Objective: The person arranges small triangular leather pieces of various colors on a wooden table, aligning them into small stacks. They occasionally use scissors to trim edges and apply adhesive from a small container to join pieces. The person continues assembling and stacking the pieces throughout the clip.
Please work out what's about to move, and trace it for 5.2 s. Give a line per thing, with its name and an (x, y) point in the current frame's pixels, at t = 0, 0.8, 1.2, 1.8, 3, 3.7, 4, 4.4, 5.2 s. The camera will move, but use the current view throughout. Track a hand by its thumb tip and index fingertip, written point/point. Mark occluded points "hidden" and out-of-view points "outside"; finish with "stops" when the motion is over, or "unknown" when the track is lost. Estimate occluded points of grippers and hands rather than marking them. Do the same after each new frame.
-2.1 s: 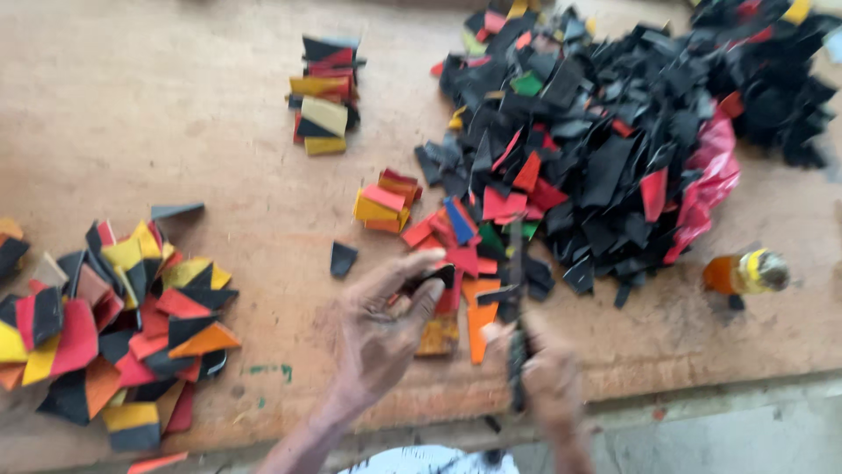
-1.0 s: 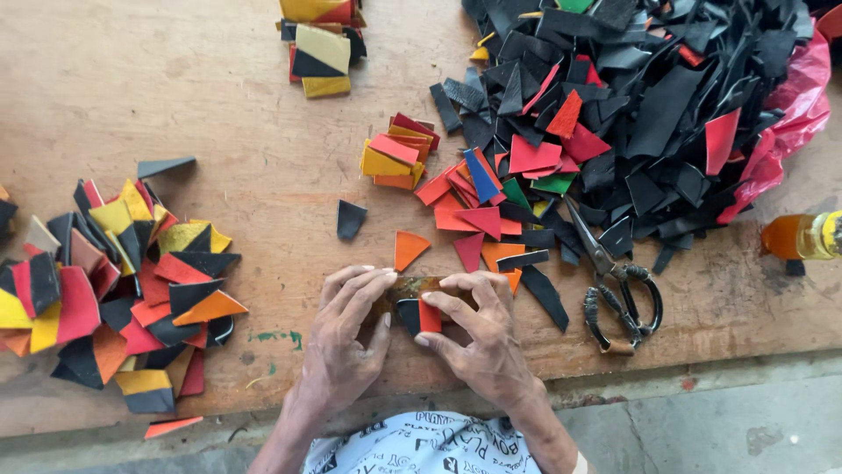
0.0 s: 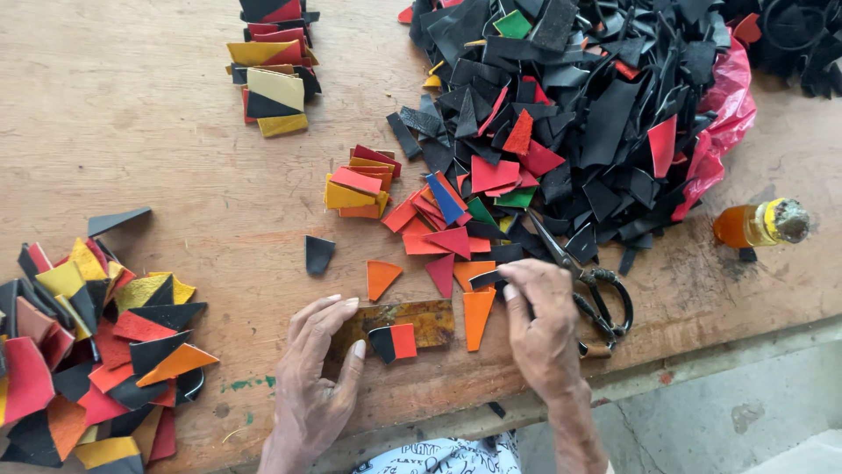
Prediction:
black and orange-red leather piece: (393, 342) (393, 342) (393, 342) (394, 346) (394, 347) (394, 347) (394, 347) (400, 350) (357, 343)
red four-sided leather piece: (493, 174) (496, 180) (436, 271) (387, 314) (390, 310) (391, 315) (390, 313) (391, 316) (385, 357)
left hand: (359, 347)/(352, 305) (359, 351)/(353, 309) (357, 355)/(347, 325) (387, 375)/(379, 346) (378, 363)/(353, 334) (395, 360)/(365, 337) (395, 359)/(365, 337) (397, 357)/(374, 337) (375, 350)/(367, 312)
right hand: (508, 288)/(501, 270) (498, 191)/(520, 173) (452, 266)/(441, 244) (390, 308)/(382, 291) (435, 304)/(435, 285) (409, 306)/(412, 288) (408, 304)/(412, 287) (408, 309)/(411, 293) (391, 344)/(373, 309)

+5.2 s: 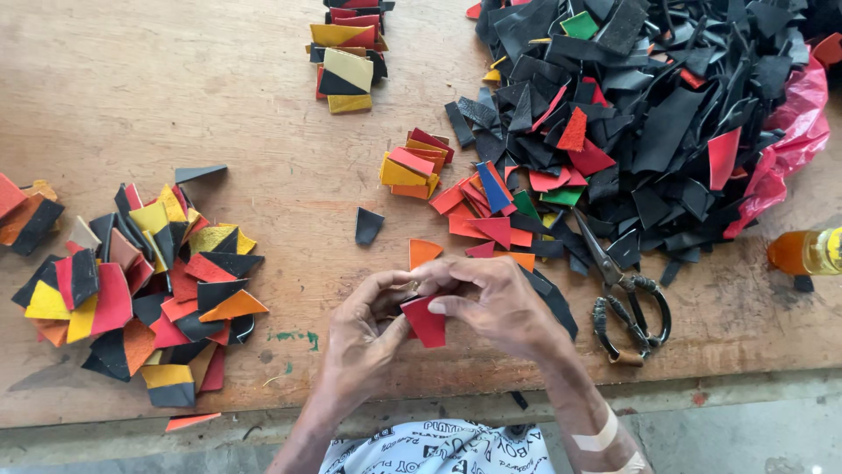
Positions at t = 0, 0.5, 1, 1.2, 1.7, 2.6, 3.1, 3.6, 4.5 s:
black and orange-red leather piece: (399, 305) (403, 302) (408, 298) (410, 297) (395, 279) (319, 225) (320, 203) stops
red four-sided leather piece: (425, 321) (418, 318) (428, 316) (426, 306) (397, 275) (324, 217) (323, 206) stops
small yellow leather piece: (349, 103) (349, 103) (349, 103) (349, 103) (349, 103) (349, 103) (344, 94) (355, 115) (347, 71)
left hand: (416, 314)/(412, 278) (418, 328)/(410, 280) (431, 325)/(431, 289) (424, 316)/(419, 268) (391, 289)/(357, 231) (321, 229)/(301, 198) (312, 210)/(303, 188) stops
right hand: (432, 309)/(419, 274) (424, 306)/(420, 272) (436, 305)/(431, 275) (436, 302)/(428, 268) (400, 284)/(396, 264) (341, 224)/(328, 210) (342, 96)/(334, 75) (368, 113)/(363, 95) (348, 55)/(334, 51)

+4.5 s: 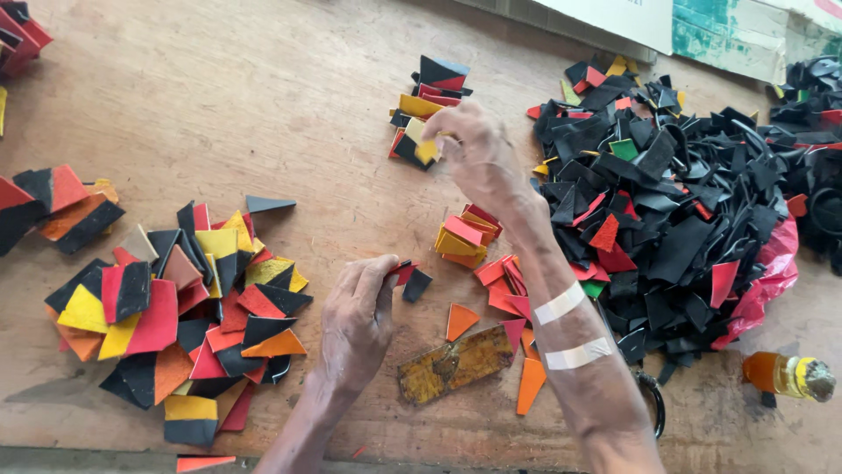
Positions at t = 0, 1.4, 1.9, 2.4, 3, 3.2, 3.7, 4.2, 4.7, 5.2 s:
black and orange-red leather piece: (400, 270) (411, 142) (410, 153) stops
red four-sided leather piece: (404, 274) (413, 159) (411, 164) (415, 171) stops
black and yellow leather piece: hidden hidden hidden hidden hidden hidden (373, 311) (473, 364) (498, 366) (492, 359)
small black leather piece: (416, 286) (416, 286) (416, 286) (416, 286) (416, 286) (416, 286) (416, 286) (416, 286) (416, 286) (435, 297)
left hand: (391, 280)/(393, 257) (393, 279)/(381, 241) (389, 285)/(387, 253) (375, 303)/(371, 297) (353, 292)/(354, 286) (352, 292)/(352, 279) (379, 310)/(369, 281) (425, 305)/(426, 274) (431, 273)/(436, 245) (450, 314)/(451, 277)
right hand: (441, 142)/(430, 137) (420, 161)/(422, 135) (405, 175)/(412, 131) (239, 245)/(264, 235) (369, 292)/(363, 260) (332, 324)/(328, 291) (346, 324)/(361, 304) (479, 367)/(473, 346) (515, 372)/(511, 345) (515, 366)/(510, 335)

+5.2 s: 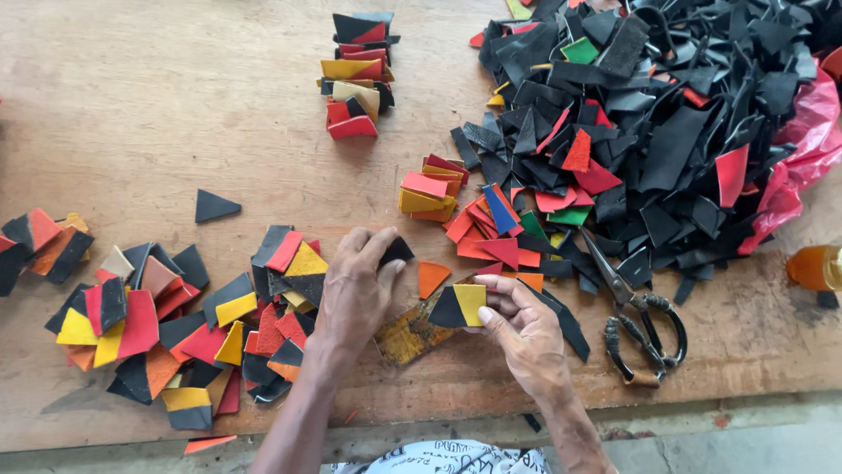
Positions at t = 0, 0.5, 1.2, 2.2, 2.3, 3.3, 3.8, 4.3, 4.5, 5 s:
stained brown rectangular plate: (418, 330) (418, 330) (418, 330) (417, 322) (416, 322) (412, 315) stops
black and yellow leather piece: (458, 305) (458, 305) (514, 287) (445, 324) (441, 325) (435, 323) (436, 325) (433, 324) (436, 325) (446, 324)
small black leather piece: (397, 252) (410, 245) (514, 380) (503, 382) stops
left hand: (399, 266)/(393, 228) (404, 257)/(400, 220) (513, 384)/(516, 361) (401, 365)/(392, 303) (398, 360)/(392, 299) (394, 346)/(394, 294) (394, 347)/(394, 295) (394, 346)/(394, 293) (404, 354)/(399, 294) (437, 337)/(435, 323)
right hand: (482, 309)/(477, 277) (482, 311)/(478, 279) (540, 292)/(539, 258) (467, 320)/(470, 292) (465, 321)/(469, 295) (460, 322)/(465, 303) (459, 322)/(462, 305) (446, 351)/(450, 298) (449, 351)/(446, 304) (453, 337)/(456, 301)

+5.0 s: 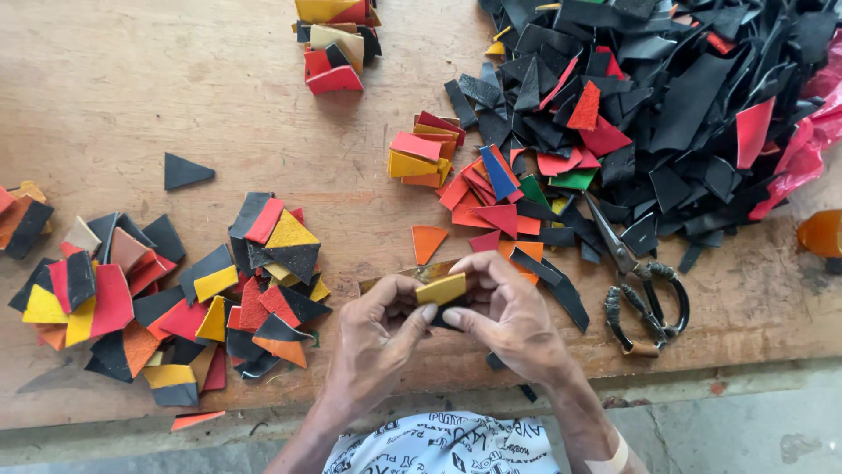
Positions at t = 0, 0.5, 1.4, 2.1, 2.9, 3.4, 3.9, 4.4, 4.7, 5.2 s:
black and yellow leather piece: (442, 298) (431, 297) (424, 299) (419, 296) (420, 301) (427, 303) stops
red triangular leather piece: (499, 217) (499, 217) (499, 217) (499, 217) (499, 217) (499, 217) (510, 216) (491, 235) (496, 213) (541, 192)
orange-red leather strip: hidden hidden hidden hidden (475, 215) (475, 215) (475, 215) (457, 225) (466, 226) (467, 217)
left hand: (433, 311)/(431, 296) (388, 327)/(384, 274) (387, 325)/(388, 280) (389, 327)/(391, 286) (419, 339)/(413, 268) (426, 333)/(416, 267) (424, 342)/(411, 275) (421, 345)/(419, 299) (424, 353)/(416, 299) (501, 284)/(491, 227)
right hand: (449, 312)/(453, 272) (443, 331)/(435, 266) (425, 327)/(437, 254) (430, 334)/(432, 265) (531, 396)/(528, 389) (601, 253)/(602, 229) (530, 237)/(529, 210) (507, 229)/(503, 216) (503, 219)/(506, 193) (549, 190)/(549, 185)

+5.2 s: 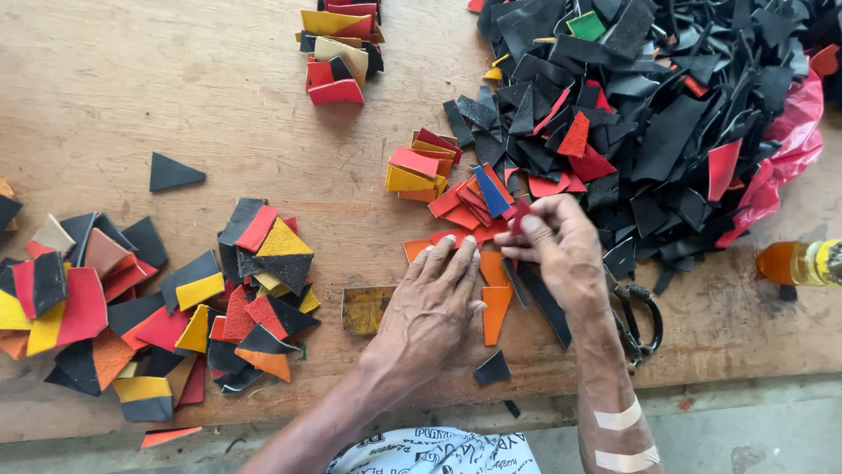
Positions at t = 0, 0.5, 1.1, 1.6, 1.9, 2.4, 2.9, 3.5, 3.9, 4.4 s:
red triangular leather piece: (520, 217) (469, 257) (415, 286) (408, 297) (404, 292) (406, 282) stops
left hand: (482, 304)/(473, 249) (402, 343)/(395, 309) (401, 357)/(402, 324) (408, 368)/(398, 338) (403, 364)/(399, 334) (386, 376)/(406, 330) (385, 379)/(408, 330) (394, 379)/(410, 332) (394, 375)/(412, 332) (406, 361)/(402, 330)
right hand: (528, 216)/(527, 211) (489, 260)/(485, 242) (434, 279)/(427, 269) (416, 290)/(418, 277) (419, 289)/(419, 271) (423, 282)/(422, 264) (419, 275)/(427, 260) (416, 270)/(425, 259) (425, 264)/(426, 259) (437, 257)/(430, 247)

